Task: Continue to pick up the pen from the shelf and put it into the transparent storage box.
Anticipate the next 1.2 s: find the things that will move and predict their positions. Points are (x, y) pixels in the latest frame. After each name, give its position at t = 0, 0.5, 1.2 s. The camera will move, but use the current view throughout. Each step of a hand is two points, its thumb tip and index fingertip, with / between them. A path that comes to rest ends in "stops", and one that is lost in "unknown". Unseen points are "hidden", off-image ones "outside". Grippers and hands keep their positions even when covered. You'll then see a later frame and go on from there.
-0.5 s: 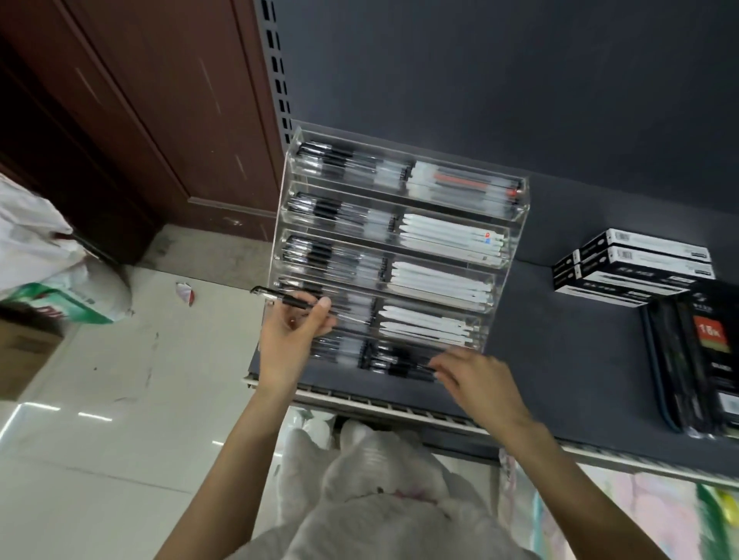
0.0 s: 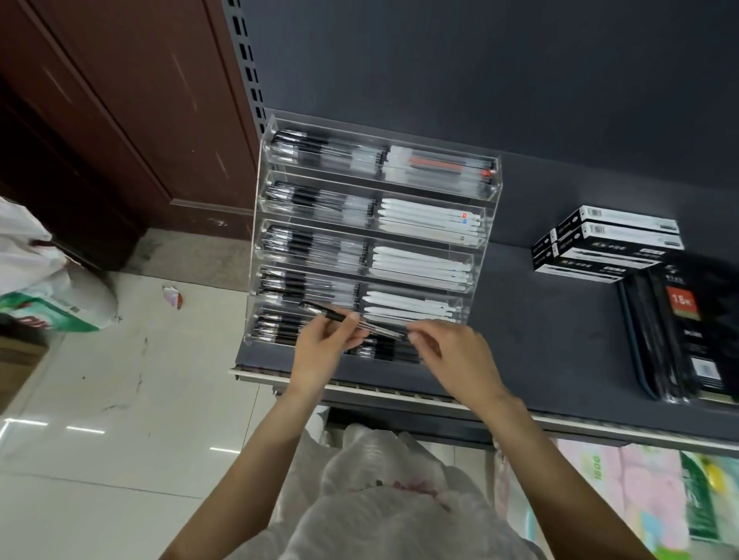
black-capped clear gel pen: (356, 322) (390, 342) (391, 345)
left hand: (354, 314)/(359, 316) (363, 342)/(364, 330) (361, 347)/(365, 337)
right hand: (411, 333)/(402, 321) (452, 382)/(434, 368) (451, 392)/(435, 386)

